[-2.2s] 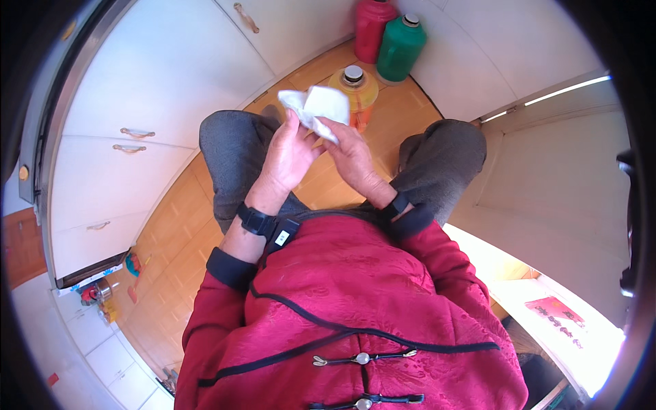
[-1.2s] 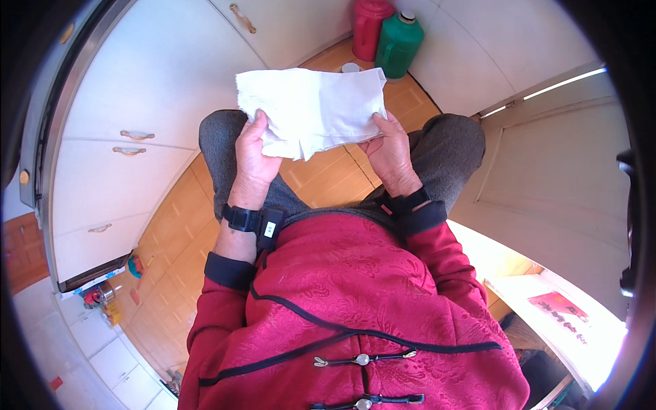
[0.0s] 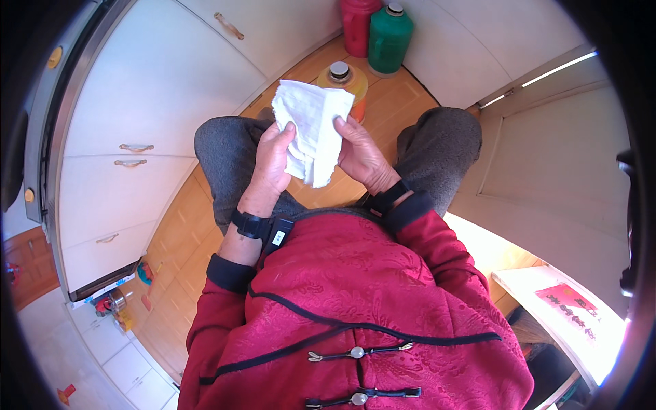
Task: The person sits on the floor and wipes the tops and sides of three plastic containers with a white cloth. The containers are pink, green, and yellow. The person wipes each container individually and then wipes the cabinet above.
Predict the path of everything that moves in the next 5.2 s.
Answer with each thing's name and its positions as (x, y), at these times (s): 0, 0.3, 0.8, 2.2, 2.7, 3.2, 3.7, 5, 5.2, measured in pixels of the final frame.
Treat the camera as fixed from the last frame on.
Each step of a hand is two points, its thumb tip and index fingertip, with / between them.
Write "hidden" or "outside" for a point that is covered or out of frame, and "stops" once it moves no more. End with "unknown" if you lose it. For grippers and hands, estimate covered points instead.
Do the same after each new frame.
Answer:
white cloth: (312, 129) (323, 137) (333, 130) (332, 81) (339, 86) (302, 97) (323, 79) (337, 101) (320, 101)
yellow and orange thermos: (343, 85) (343, 85) (343, 85) (356, 81) (356, 86) (349, 79) (347, 78) (344, 67) (346, 69)
left hand: (291, 122)/(301, 114) (289, 133)/(278, 116) (323, 145)/(324, 115) (328, 66)/(328, 66) (335, 72)/(334, 66) (297, 77)/(296, 78) (330, 69)/(334, 72) (333, 99)/(329, 95) (314, 89)/(308, 81)
right hand: (342, 118)/(323, 109) (339, 125)/(340, 113) (335, 124)/(331, 120) (338, 118)/(337, 124) (337, 119)/(337, 124) (337, 116)/(337, 121) (335, 123)/(337, 124) (338, 114)/(337, 111) (336, 113)/(335, 115)

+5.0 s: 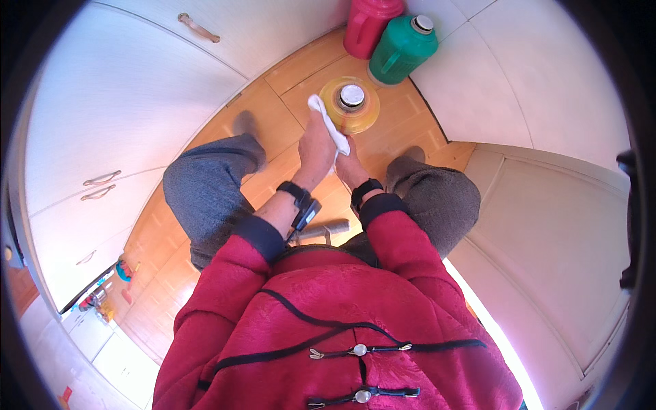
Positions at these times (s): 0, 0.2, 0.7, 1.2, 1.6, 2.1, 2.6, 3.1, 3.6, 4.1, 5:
white cloth: (329, 124) (309, 124) (320, 111) (316, 99) (324, 89) (342, 122) (350, 122) (282, 90) (339, 105) (317, 95) (348, 98)
yellow and orange thermos: (348, 106) (345, 103) (348, 105) (343, 106) (344, 105) (345, 98) (339, 90) (316, 112) (320, 119) stops
left hand: (326, 123)/(321, 115) (304, 109)/(298, 97) (329, 95)/(341, 76) (334, 80)/(348, 77) (345, 75)/(354, 72) (327, 103)/(316, 96) (336, 104)/(324, 97) (286, 77)/(292, 67) (341, 105)/(350, 105) (331, 95)/(336, 91) (344, 90)/(351, 88)
right hand: (328, 134)/(327, 129) (325, 131)/(324, 131) (322, 131)/(322, 130) (320, 131)/(321, 135) (322, 130)/(321, 136) (323, 128)/(323, 118) (316, 131)/(319, 121) (326, 133)/(332, 136) (344, 127)/(347, 117) (343, 128)/(347, 131) (342, 126)/(343, 130)

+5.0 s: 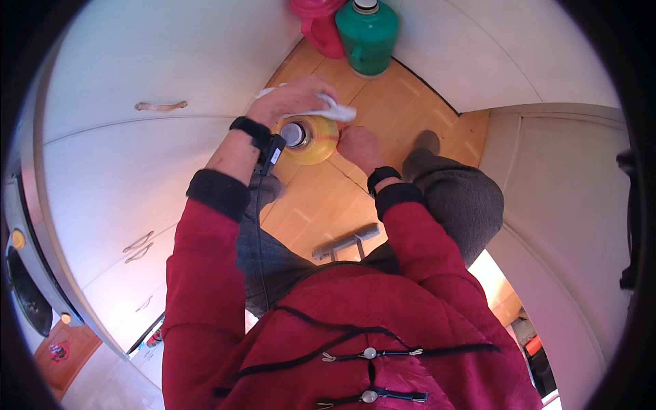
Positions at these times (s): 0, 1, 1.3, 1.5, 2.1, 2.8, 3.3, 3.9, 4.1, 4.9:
white cloth: (328, 110) (298, 162) (296, 207) (290, 209) (325, 195) (336, 118) (345, 164) (333, 130) (331, 167) (336, 132)
left hand: (321, 103)/(328, 98) (280, 147)/(276, 142) (280, 183)/(289, 172) (265, 184)/(282, 170) (307, 176)/(311, 166) (316, 144)/(282, 116) (317, 142)/(282, 115) (318, 142)/(287, 117) (317, 141)/(287, 117) (320, 140)/(277, 113)
right hand: (338, 136)/(343, 138) (332, 133)/(340, 134) (332, 133)/(338, 129) (336, 134)/(343, 123) (317, 191)/(322, 161) (332, 109)/(319, 90) (347, 153)/(341, 139) (339, 144)/(328, 122) (346, 173)/(330, 154) (339, 132)/(327, 114)

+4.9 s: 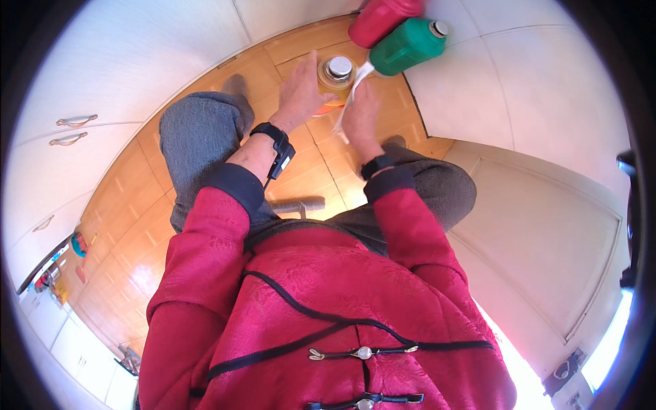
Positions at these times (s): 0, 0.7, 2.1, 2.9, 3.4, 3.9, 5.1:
white cloth: (352, 96) (333, 122) (321, 113) (318, 111) (343, 89) (335, 85) (319, 90)
yellow and orange thermos: (334, 84) (331, 86) (335, 81) (324, 79) stops
left hand: (333, 96)/(312, 53) (327, 132)/(330, 117) (317, 121)/(320, 98) (314, 127)/(322, 101) (325, 108)/(347, 96) (323, 97)/(343, 88) (330, 92)/(314, 65)
right hand: (353, 98)/(354, 78) (351, 121)/(327, 123) (323, 111)/(333, 103) (317, 109)/(326, 92) (319, 106)/(319, 106) (320, 108)/(327, 101) (321, 107)/(322, 111)

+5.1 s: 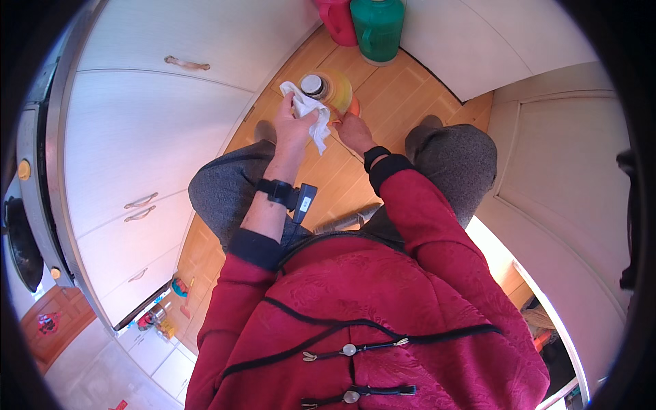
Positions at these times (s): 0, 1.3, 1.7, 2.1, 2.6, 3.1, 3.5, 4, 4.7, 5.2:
white cloth: (310, 113) (296, 102) (297, 95) (301, 110) (316, 86) (348, 97) (305, 102) (287, 94) (280, 145) (292, 141)
yellow and orange thermos: (328, 94) (328, 95) (328, 94) (334, 108) (330, 106) (327, 116) (332, 109) (339, 109) (343, 106) (412, 68)
left hand: (316, 111)/(296, 93) (299, 99)/(294, 87) (299, 92)/(301, 79) (302, 103)/(299, 91) (314, 93)/(322, 82) (339, 97)/(352, 95) (310, 96)/(307, 88) (306, 118)/(303, 97) (278, 137)/(259, 120) (287, 134)/(270, 119)
right hand: (334, 122)/(341, 124) (334, 128)/(341, 128) (339, 129)/(345, 127) (365, 111)/(365, 107) (364, 112)/(363, 108) (357, 112)/(361, 111) (357, 110)/(360, 106) (359, 115)/(365, 107) (370, 122)/(372, 126) (405, 89)/(406, 89)

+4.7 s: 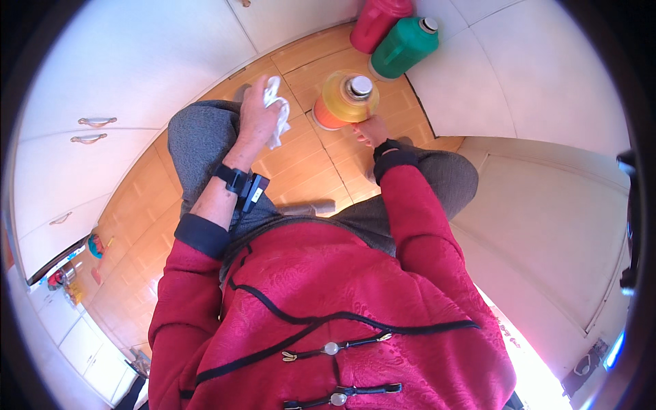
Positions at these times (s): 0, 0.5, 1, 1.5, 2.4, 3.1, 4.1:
white cloth: (276, 111) (287, 111) (289, 115) (298, 102) (299, 132) (289, 122) (261, 136)
yellow and orange thermos: (346, 99) (419, 94) (431, 95) (434, 91) stops
left hand: (278, 102)/(266, 78) (286, 103)/(274, 83) (289, 110)/(284, 90) (294, 93)/(296, 84) (282, 127)/(286, 118) (260, 126)/(262, 124) (235, 109)/(238, 108)
right hand: (356, 123)/(356, 128) (399, 108)/(399, 108) (412, 101)/(410, 101) (390, 83)/(388, 92) (322, 102)/(324, 99) (322, 105)/(310, 102) (294, 118)/(290, 94)

